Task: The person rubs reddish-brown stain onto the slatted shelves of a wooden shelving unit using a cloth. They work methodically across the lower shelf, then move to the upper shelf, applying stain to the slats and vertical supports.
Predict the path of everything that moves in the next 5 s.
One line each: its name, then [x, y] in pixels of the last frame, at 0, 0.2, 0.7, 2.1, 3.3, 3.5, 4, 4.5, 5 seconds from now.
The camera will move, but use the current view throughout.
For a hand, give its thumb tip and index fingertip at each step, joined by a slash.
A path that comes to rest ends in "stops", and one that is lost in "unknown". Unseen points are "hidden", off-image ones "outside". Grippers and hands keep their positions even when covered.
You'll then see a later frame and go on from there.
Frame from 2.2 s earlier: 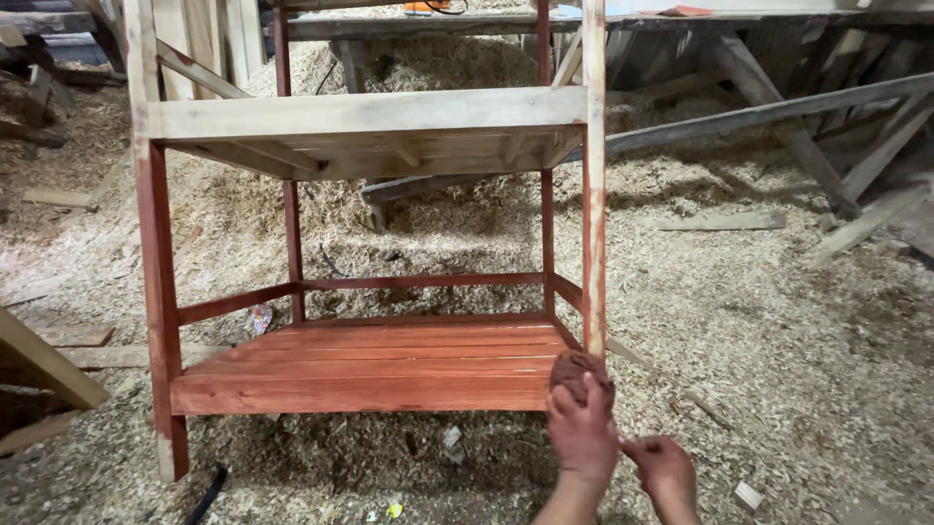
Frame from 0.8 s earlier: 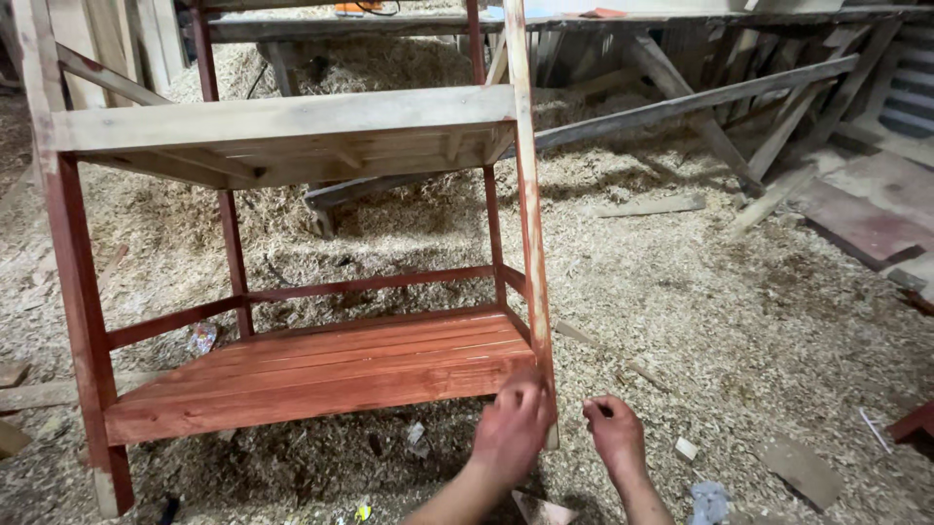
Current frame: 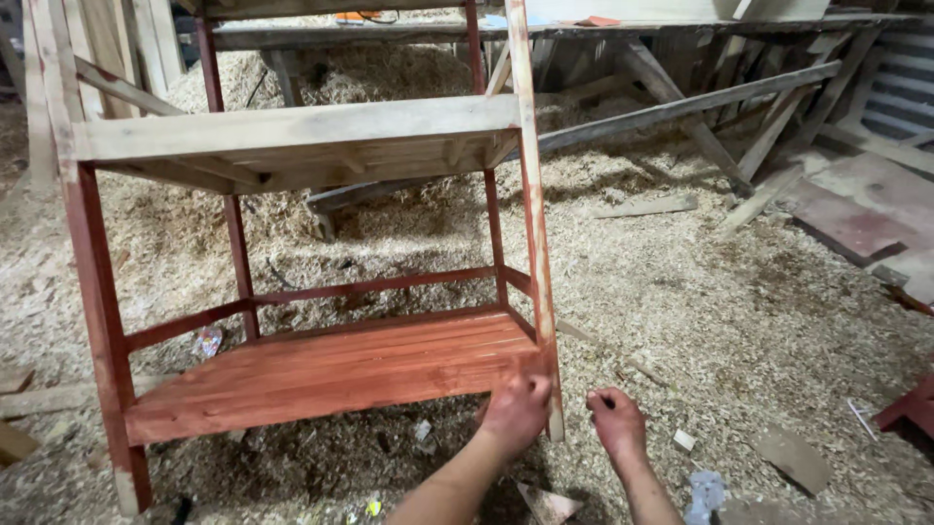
reddish-brown staining cloth: [522, 373] [479, 436] [523, 364] [527, 366] [135, 431] [192, 423] [453, 381] [608, 402] [553, 377]
left hand: [546, 407]/[548, 387] [533, 437]/[533, 415] [526, 391]/[541, 355] [551, 388]/[544, 350] [161, 432]/[107, 415] [228, 418]/[172, 400] [482, 393]/[452, 358] [606, 424]/[616, 383] [565, 411]/[577, 372]
right hand: [586, 388]/[587, 393] [588, 389]/[591, 392] [587, 385]/[591, 386] [556, 385]/[580, 386] [518, 386]/[542, 385] [530, 393]/[552, 392] [597, 412]/[619, 407] [649, 425]/[667, 421] [630, 414]/[646, 410]

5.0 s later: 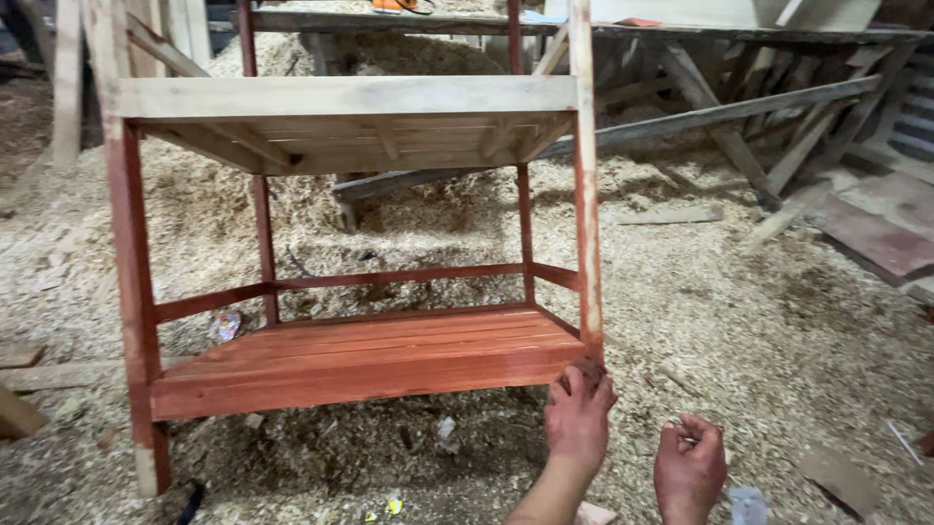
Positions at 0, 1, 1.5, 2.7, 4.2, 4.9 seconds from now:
reddish-brown staining cloth: [587, 378] [97, 461] [257, 407] [474, 358] [589, 370] [505, 398]
left hand: [598, 414]/[612, 374] [112, 450]/[47, 429] [274, 399]/[224, 377] [476, 385]/[493, 344] [614, 399]/[603, 360] [512, 407]/[487, 374]
right hand: [668, 420]/[684, 417] [499, 377]/[513, 369] [490, 381]/[503, 372] [606, 387]/[618, 384] [661, 405]/[672, 400] [668, 409]/[679, 405]

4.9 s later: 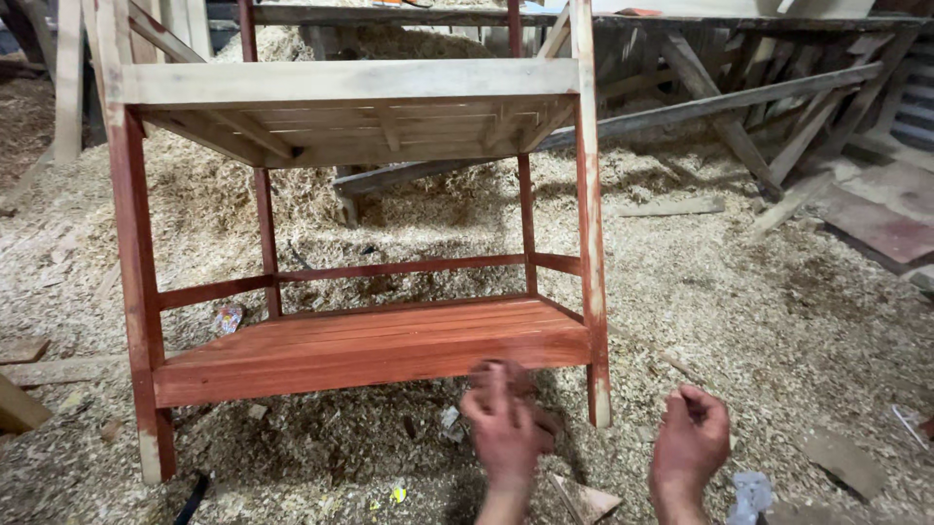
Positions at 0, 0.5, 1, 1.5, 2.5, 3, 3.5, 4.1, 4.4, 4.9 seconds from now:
reddish-brown staining cloth: [509, 386] [661, 404] [595, 358] [676, 428] [405, 366] [622, 344] [403, 361] [74, 425] [150, 395] [405, 367]
left hand: [517, 395]/[492, 363] [662, 413]/[660, 379] [617, 378]/[593, 342] [673, 444]/[680, 414] [431, 365]/[407, 356] [639, 376]/[636, 331] [414, 386]/[409, 346] [97, 412]/[40, 397] [177, 388]/[123, 366] [444, 376]/[399, 347]
right hand: [673, 395]/[683, 391] [708, 407]/[718, 404] [707, 409]/[719, 405] [723, 407]/[736, 406] [665, 392]/[673, 388] [691, 395]/[701, 391] [584, 370]/[592, 367] [566, 361]/[574, 359] [589, 364]/[596, 363] [655, 382]/[664, 378]

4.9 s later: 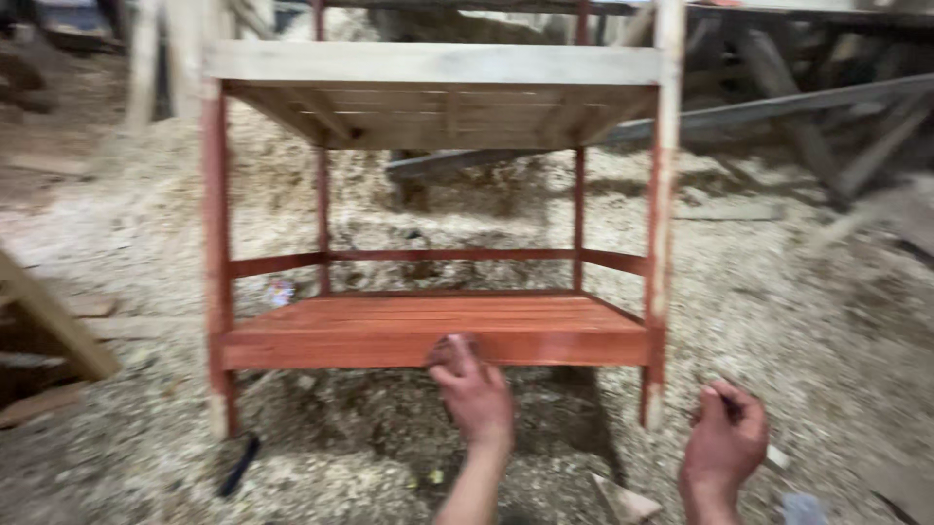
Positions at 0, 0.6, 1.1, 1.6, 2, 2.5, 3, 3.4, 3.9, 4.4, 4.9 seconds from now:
reddish-brown staining cloth: [452, 353] [750, 441] [344, 374] [219, 334] [240, 334] [245, 353] [227, 434] [228, 350] [207, 490] [209, 437] [189, 405]
left hand: [490, 365]/[448, 333] [747, 457]/[756, 420] [357, 408]/[375, 374] [248, 358]/[245, 319] [265, 363]/[261, 321] [259, 390]/[267, 341] [241, 457]/[261, 408] [259, 376]/[244, 322] [249, 450]/[236, 399] [250, 416]/[226, 368] [206, 401]/[190, 368]
right hand: [711, 392]/[721, 388] [807, 442]/[822, 441] [558, 358]/[564, 360] [354, 435]/[366, 430] [294, 435]/[307, 430] [292, 419]/[308, 410] [273, 431]/[278, 421] [282, 431]/[280, 408] [309, 438]/[308, 411] [311, 437]/[304, 413] [281, 411]/[282, 396]

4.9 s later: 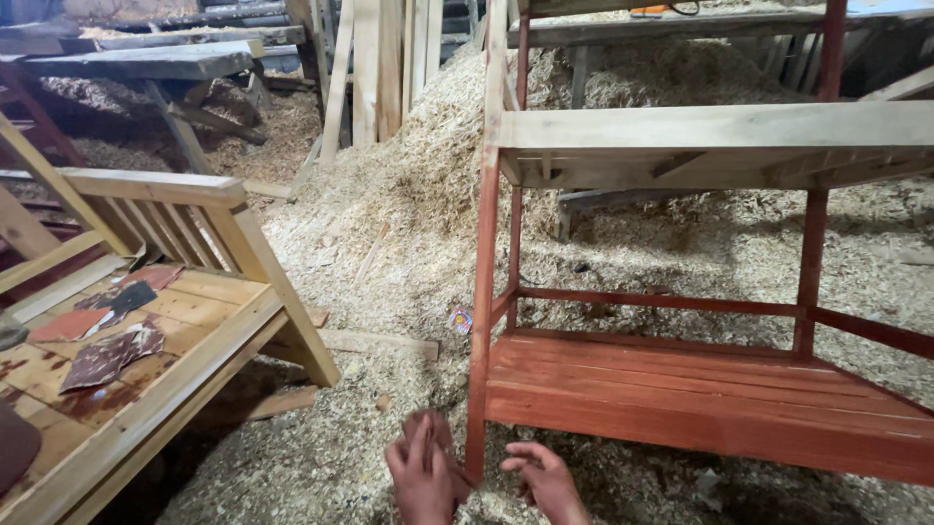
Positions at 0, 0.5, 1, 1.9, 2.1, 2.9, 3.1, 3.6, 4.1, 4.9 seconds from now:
reddish-brown staining cloth: [429, 436] [471, 341] [445, 380] [448, 370] [444, 274] [455, 366] [445, 381] [453, 261] [481, 191] [700, 424]
left hand: [441, 433]/[428, 400] [509, 358]/[508, 348] [492, 384]/[485, 374] [486, 370]/[481, 351] [478, 279]/[483, 261] [510, 355]/[505, 344] [494, 374]/[494, 360] [507, 257]/[497, 248] [506, 205]/[502, 192] [724, 420]/[709, 382]
right hand: [503, 452]/[498, 434] [548, 407]/[539, 386] [583, 405]/[572, 381] [579, 374]/[567, 350] [590, 351]/[579, 330] [658, 389]/[648, 370] [646, 383]/[637, 362] [600, 359]/[587, 341] [648, 375]/[631, 368] outside/[879, 395]

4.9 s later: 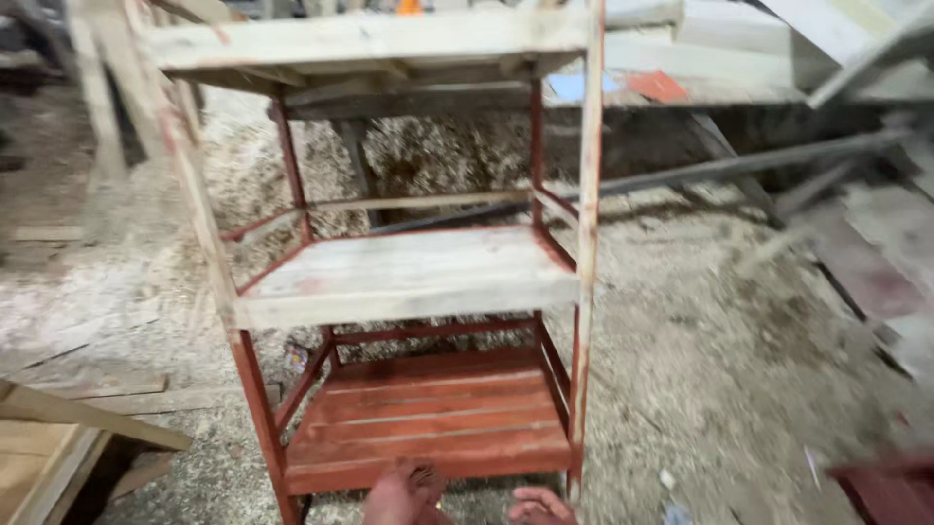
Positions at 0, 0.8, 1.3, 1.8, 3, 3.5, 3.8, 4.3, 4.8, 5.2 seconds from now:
reddish-brown staining cloth: [416, 486] [336, 403] [253, 312] [284, 346] [217, 417] [320, 339] [340, 326] [352, 313] [369, 321] [362, 314]
small dark sandpaper piece: hidden [444, 334] [388, 312] [399, 318] [401, 307] hidden hidden hidden [235, 321] [231, 326]
left hand: [430, 480]/[428, 449] [318, 391]/[319, 378] [265, 322]/[259, 295] [286, 322]/[287, 318] [222, 376]/[216, 372] [315, 323]/[304, 319] [290, 294]/[293, 301] [305, 321]/[304, 326] [248, 325]/[253, 326] [243, 326]/[247, 328]
right hand: [515, 481]/[492, 466] [434, 340]/[437, 320] [384, 305]/[401, 302] [396, 312]/[407, 312] [388, 307]/[410, 299] [303, 331]/[303, 332] [376, 309]/[373, 312] [315, 331]/[317, 317] [313, 360]/[308, 322] [293, 347]/[293, 322]

